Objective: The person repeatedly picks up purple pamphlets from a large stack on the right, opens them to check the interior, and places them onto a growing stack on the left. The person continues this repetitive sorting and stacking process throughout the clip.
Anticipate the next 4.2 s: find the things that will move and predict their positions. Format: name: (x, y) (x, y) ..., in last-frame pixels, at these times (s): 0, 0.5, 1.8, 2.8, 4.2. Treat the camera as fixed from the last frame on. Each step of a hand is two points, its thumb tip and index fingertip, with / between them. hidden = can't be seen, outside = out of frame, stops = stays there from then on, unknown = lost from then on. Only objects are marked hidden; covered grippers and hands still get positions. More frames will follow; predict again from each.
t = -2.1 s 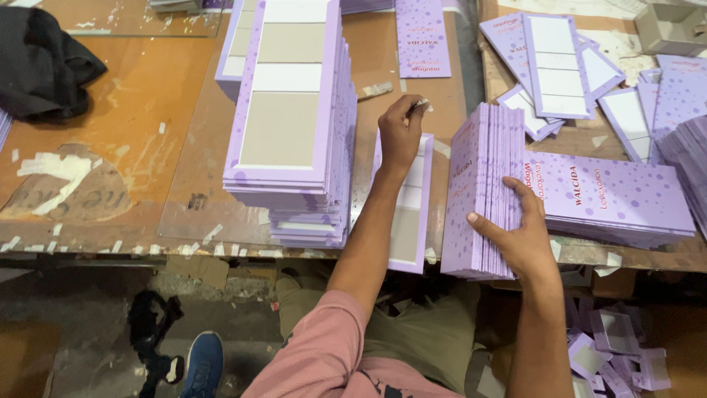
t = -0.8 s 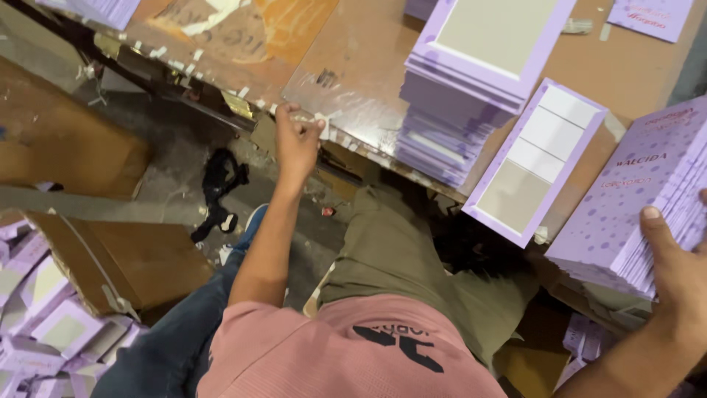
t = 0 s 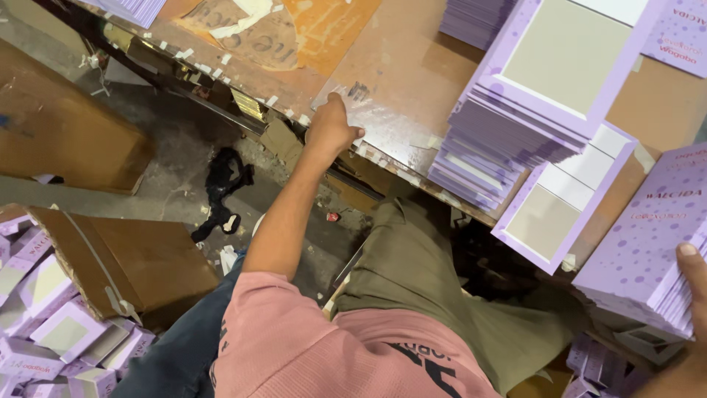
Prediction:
purple card with alternating white and grey panels: (646, 227) (648, 228) (679, 213) (668, 213) (665, 204)
bundle of purple dotted cards: (669, 241) (665, 244) (706, 236) (699, 239) outside
left hand: (362, 130)/(337, 110) (365, 130)/(343, 117) (649, 294)/(644, 238) (615, 277)/(609, 235) (616, 261)/(621, 225)
right hand: (680, 255)/(677, 251) (676, 257)/(678, 256) (655, 255)/outside (649, 255)/outside (657, 260)/outside

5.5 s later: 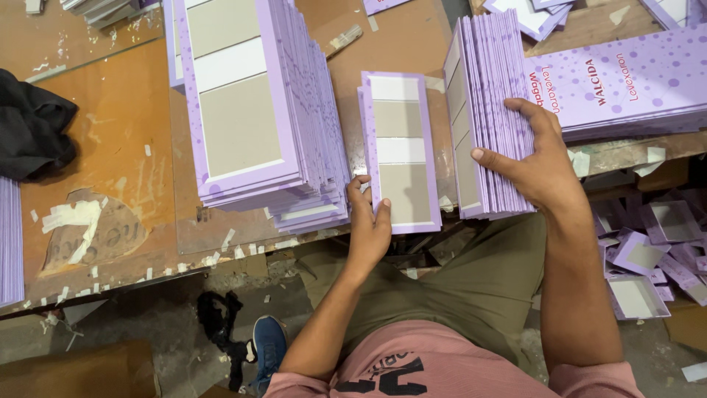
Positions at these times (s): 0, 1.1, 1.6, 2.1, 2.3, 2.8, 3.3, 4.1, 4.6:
purple card with one white and three grey panels: (460, 119) (460, 122) (459, 123) (460, 122) (459, 119) (457, 116) (458, 115) (447, 112) (391, 159)
bundle of purple dotted cards: (494, 115) (492, 118) (492, 117) (493, 118) (494, 117) (492, 115) (494, 115) (512, 154) (495, 123)
left hand: (385, 201)/(368, 176) (381, 204)/(369, 183) (384, 203)/(370, 181) (446, 219)/(425, 191) (482, 212)/(446, 168) (478, 200)/(447, 164) (474, 198)/(445, 165) (449, 232)/(455, 212) (429, 223)/(431, 200)

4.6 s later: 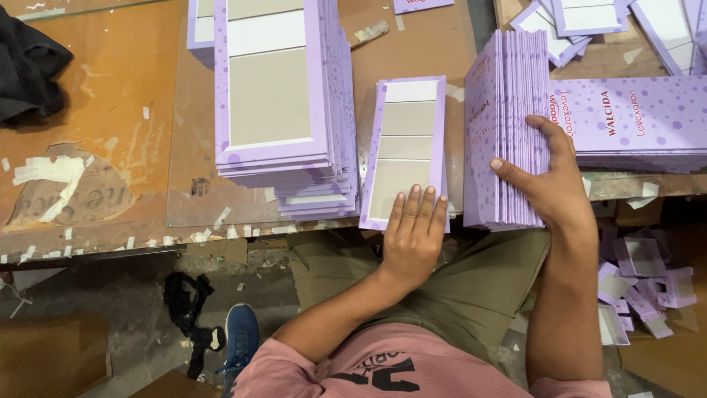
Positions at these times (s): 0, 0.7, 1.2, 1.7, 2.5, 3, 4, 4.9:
purple card with one white and three grey panels: (407, 153) (410, 154) (414, 151) (426, 149) stops
purple card with three white panels and one grey panel: (478, 130) (479, 129) (484, 125) (483, 122) (482, 121) (483, 112) (481, 111) (476, 113)
left hand: (435, 221)/(440, 199) (447, 234)/(442, 199) (452, 234)/(446, 199) (502, 217)/(480, 173) (490, 193)/(467, 156) (501, 186)/(467, 143) (500, 180)/(472, 141) (482, 185)/(474, 164)

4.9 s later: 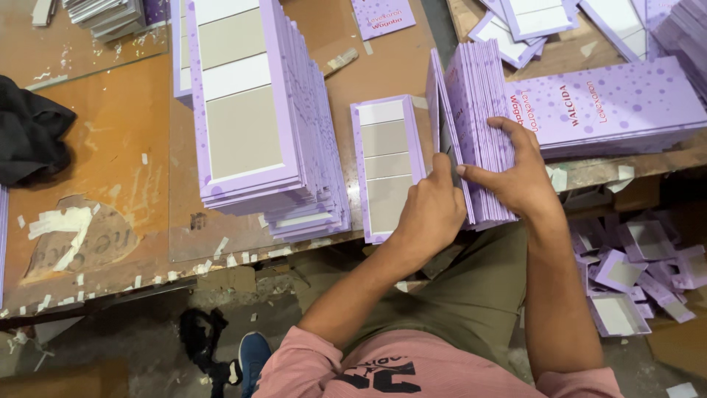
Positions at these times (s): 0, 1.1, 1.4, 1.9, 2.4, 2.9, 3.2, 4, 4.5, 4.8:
purple card with three white panels and one grey panel: (439, 122) (378, 168) (391, 167) (386, 167) (388, 167) (390, 166) (401, 170) (388, 164) (395, 164) (410, 161)
left hand: (454, 187)/(444, 169) (363, 214)/(347, 189) (370, 210)/(359, 183) (371, 212)/(359, 187) (369, 211)/(360, 185) (371, 210)/(362, 184) (382, 214)/(369, 186) (425, 158)/(371, 120) (422, 153)/(355, 113) (407, 132)/(382, 116)

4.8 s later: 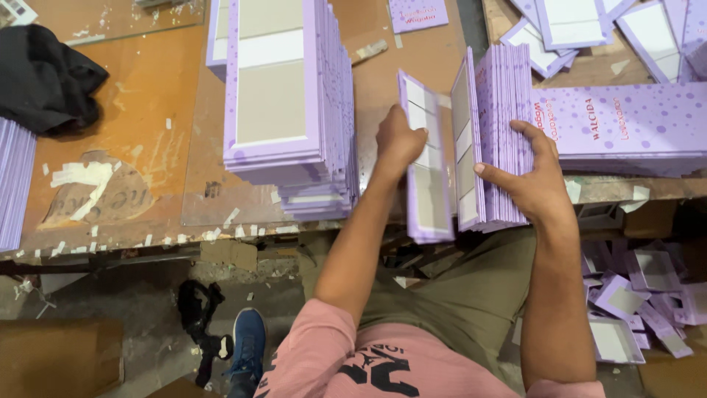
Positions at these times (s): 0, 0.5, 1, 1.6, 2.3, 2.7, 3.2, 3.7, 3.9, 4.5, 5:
purple card with three white panels and one grey panel: (426, 157) (419, 143) (428, 92) (446, 66) (218, 104) (237, 36) (250, 44) (252, 48) (257, 50) (270, 66) (271, 57)
purple card with grey panels and a white middle panel: (465, 140) (465, 143) (466, 145) (469, 202) (470, 144) stops
left hand: (426, 128)/(404, 110) (433, 112)/(421, 106) (404, 136)/(394, 128) (412, 149)/(400, 131) (162, 112)/(194, 118) (200, 41)/(223, 33) (216, 43)/(238, 41) (221, 46)/(240, 42) (226, 48)/(241, 48) (278, 38)/outside (321, 50)/outside

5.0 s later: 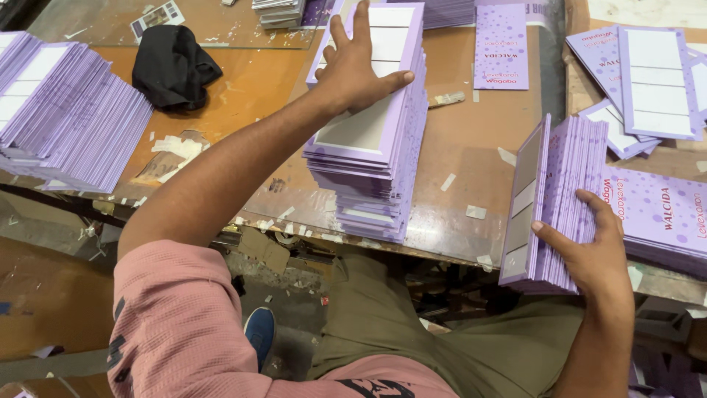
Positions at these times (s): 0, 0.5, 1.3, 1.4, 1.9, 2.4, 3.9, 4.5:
purple card with grey panels and a white middle panel: (524, 201) (524, 200) (532, 201) (530, 206) (531, 201) (529, 200) (459, 190) (459, 190)
left hand: (408, 84)/outside (405, 92)/(361, 13) (483, 273)/(485, 242) (514, 298)/(517, 267) (538, 250)/(522, 211) (528, 241)/(506, 212) (535, 210)/(509, 174) (541, 201)/(514, 174)

